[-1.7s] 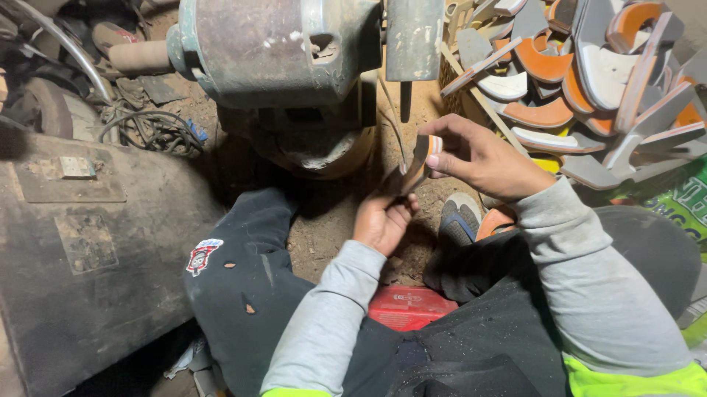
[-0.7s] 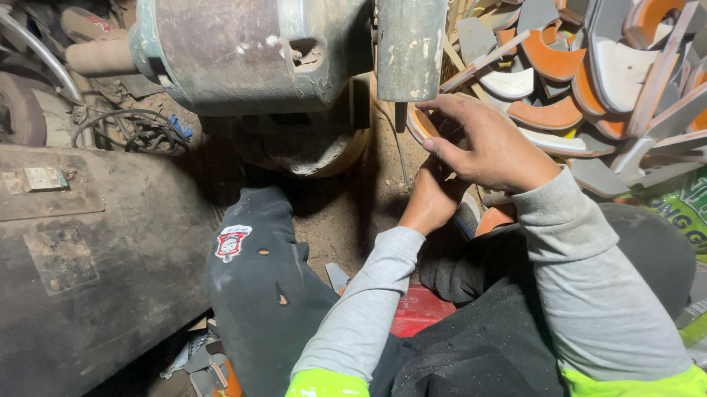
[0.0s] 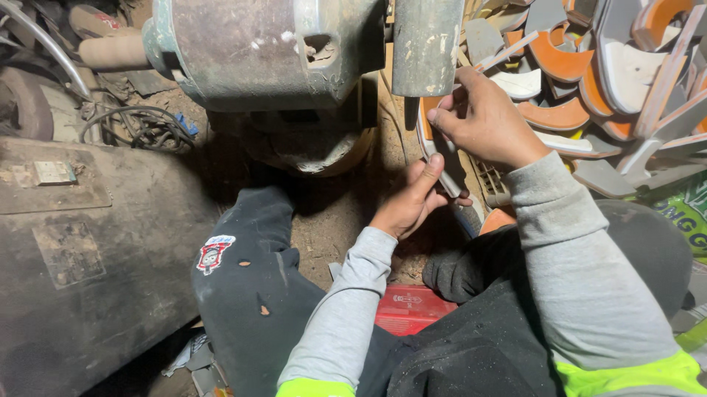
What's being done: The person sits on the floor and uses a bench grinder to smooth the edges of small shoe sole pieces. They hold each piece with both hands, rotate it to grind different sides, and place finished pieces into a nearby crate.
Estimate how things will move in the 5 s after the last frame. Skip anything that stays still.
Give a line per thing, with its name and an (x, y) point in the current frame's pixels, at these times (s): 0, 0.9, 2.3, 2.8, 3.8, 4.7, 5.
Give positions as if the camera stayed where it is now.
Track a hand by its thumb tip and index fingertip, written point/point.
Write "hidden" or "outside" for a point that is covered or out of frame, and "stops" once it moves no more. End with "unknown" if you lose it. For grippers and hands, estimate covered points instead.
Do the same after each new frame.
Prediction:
orange and gray curved sole piece: (435, 146) (446, 152) (444, 144) (436, 127) (455, 143) (435, 127) (456, 172)
left hand: (435, 157)/(455, 159) (482, 193)/(487, 191) (458, 173)/(465, 151) (435, 138)/(441, 133) (458, 191)/(459, 190) (456, 143)/(462, 143) (529, 194)/(534, 193)
right hand: (433, 114)/(446, 98) (448, 133)/(449, 111) (429, 108)/(446, 101) (427, 61)/(442, 58) (468, 137)/(456, 135) (420, 84)/(441, 75) (447, 161)/(449, 141)

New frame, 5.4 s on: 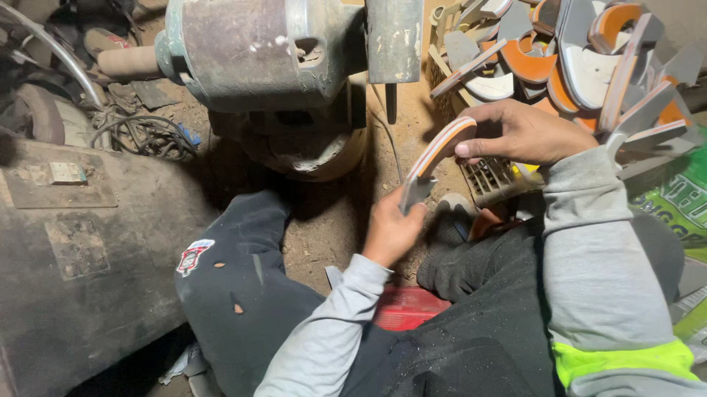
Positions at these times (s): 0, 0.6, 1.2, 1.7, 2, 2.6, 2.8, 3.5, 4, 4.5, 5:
orange and gray curved sole piece: (432, 158) (466, 144) (618, 30) (620, 28) stops
bright orange and gray curved sole piece: (334, 277) (334, 277) (334, 277) (334, 277) (334, 271) (332, 264) (354, 215) (446, 157) (424, 128) (439, 129) (432, 132)
left hand: (419, 204)/(421, 189) (428, 242)/(419, 233) (393, 239)/(386, 230) (339, 242)/(328, 240) (350, 279)/(333, 278) (333, 248)/(323, 242) (352, 203)/(343, 195) (469, 191)/(477, 192) (472, 174)/(477, 169) (468, 160)/(476, 154) (474, 183)/(479, 182)
right hand: (459, 154)/(443, 141) (482, 114)/(481, 114) (612, 44)/(623, 44) (597, 72)/(609, 84) (551, 58)/(554, 63) (497, 78)/(500, 76) (461, 121)/(470, 109) (437, 121)/(438, 115) (422, 102)/(427, 107) (416, 88)/(417, 80) (428, 114)/(425, 106)

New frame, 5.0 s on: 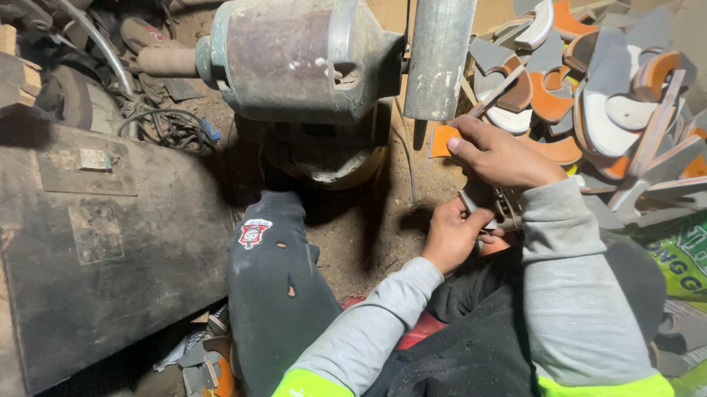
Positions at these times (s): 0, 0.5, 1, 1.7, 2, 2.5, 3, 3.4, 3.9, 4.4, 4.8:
bright orange and gray curved sole piece: (456, 163) (467, 169) (451, 174) (456, 170) (449, 161) (446, 156) (448, 154) (446, 162) (440, 157) stops
left hand: (488, 211)/(492, 209) (483, 185)/(492, 181) (472, 216)/(469, 215) (487, 210)/(475, 192) (500, 204)/(487, 189) (508, 202)/(498, 190) (490, 208)/(491, 187) (471, 200)/(478, 191) (446, 180)/(452, 185) (441, 164)/(449, 173) (439, 166)/(446, 176)
right hand: (451, 139)/(448, 130) (441, 111)/(441, 104) (447, 153)/(441, 137) (444, 170)/(455, 148) (444, 169)/(449, 142) (441, 164)/(447, 135) (437, 146)/(446, 130) (441, 134)/(448, 118) (443, 125)/(445, 107) (439, 114)/(439, 108) (437, 111)/(435, 105)

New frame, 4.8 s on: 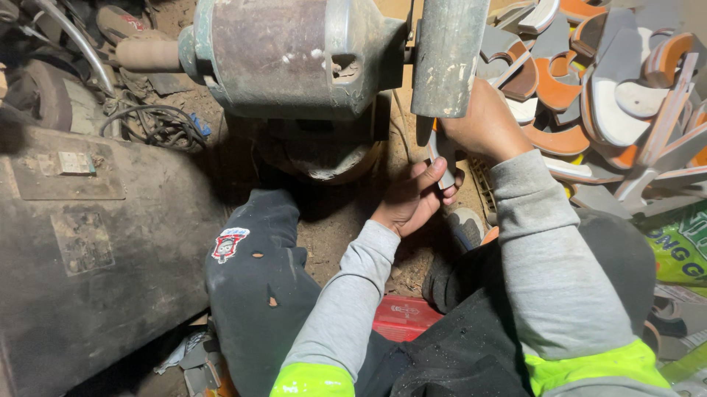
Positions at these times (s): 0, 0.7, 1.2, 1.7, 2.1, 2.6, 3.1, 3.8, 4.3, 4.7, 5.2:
bright orange and gray curved sole piece: (441, 147) (463, 164) (455, 160) (452, 157) (443, 148) (441, 140) (450, 153) (458, 180) (440, 136) (440, 134) (445, 139)
left hand: (442, 159)/(448, 169) (488, 212)/(474, 193) (499, 205)/(489, 182) (482, 200)/(484, 184) (447, 165)/(458, 171) (442, 147)/(452, 156) (479, 194)/(487, 182) (500, 223)/(507, 218) (499, 188)/(508, 180) (504, 189)/(514, 177) (482, 194)/(490, 188)
right hand: (438, 102)/(436, 95) (473, 163)/(457, 134) (449, 155)/(447, 131) (444, 135)/(446, 118) (440, 117)/(441, 94) (435, 100)/(443, 88) (448, 140)/(443, 117) (456, 171)/(456, 159) (452, 149)/(454, 123) (460, 149)/(465, 133) (443, 131)/(447, 104)

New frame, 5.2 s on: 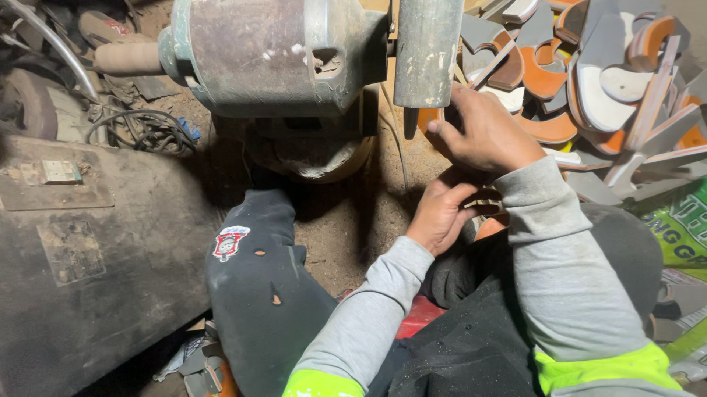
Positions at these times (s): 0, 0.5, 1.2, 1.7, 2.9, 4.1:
bright orange and gray curved sole piece: (434, 132) (433, 144) (430, 138) (451, 173) (432, 138) (437, 158)
left hand: (474, 186)/(482, 179) (441, 171)/(447, 157) (428, 152)/(434, 142) (488, 199)/(492, 186) (441, 158)/(445, 157) (430, 199)/(430, 182)
right hand: (432, 124)/(435, 97) (425, 100)/(432, 81) (421, 78)/(438, 67) (434, 149)/(449, 154) (422, 88)/(422, 82) (451, 147)/(441, 134)

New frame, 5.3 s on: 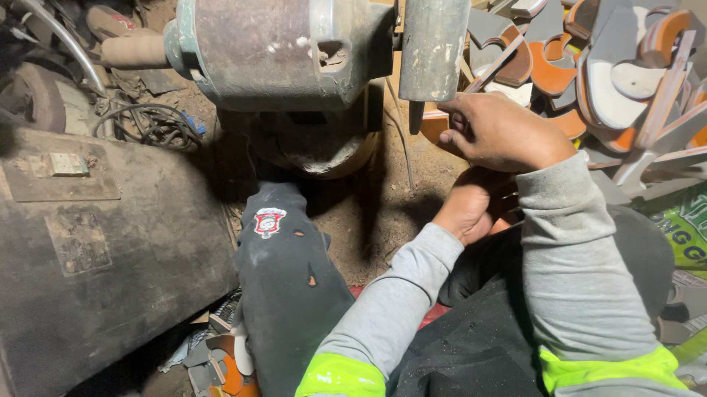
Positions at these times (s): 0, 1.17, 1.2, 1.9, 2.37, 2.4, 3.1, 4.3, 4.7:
bright orange and gray curved sole piece: (437, 130) (446, 139) (447, 141) (437, 125) (439, 125) (439, 126) (431, 131) (441, 157) (432, 152)
left hand: (507, 168)/(516, 160) (470, 166)/(475, 162) (472, 169)/(476, 164) (507, 185)/(519, 167) (494, 182)/(505, 162) (492, 181)/(502, 161) (444, 156)/(447, 151) (436, 200)/(433, 190) (423, 195)/(413, 179)
right hand: (442, 139)/(440, 108) (444, 104)/(446, 105) (447, 108)/(449, 110) (447, 132)/(451, 109) (443, 118)/(452, 97) (442, 116)/(450, 93) (435, 77)/(451, 79) (454, 151)/(448, 149) (459, 145)/(456, 148)

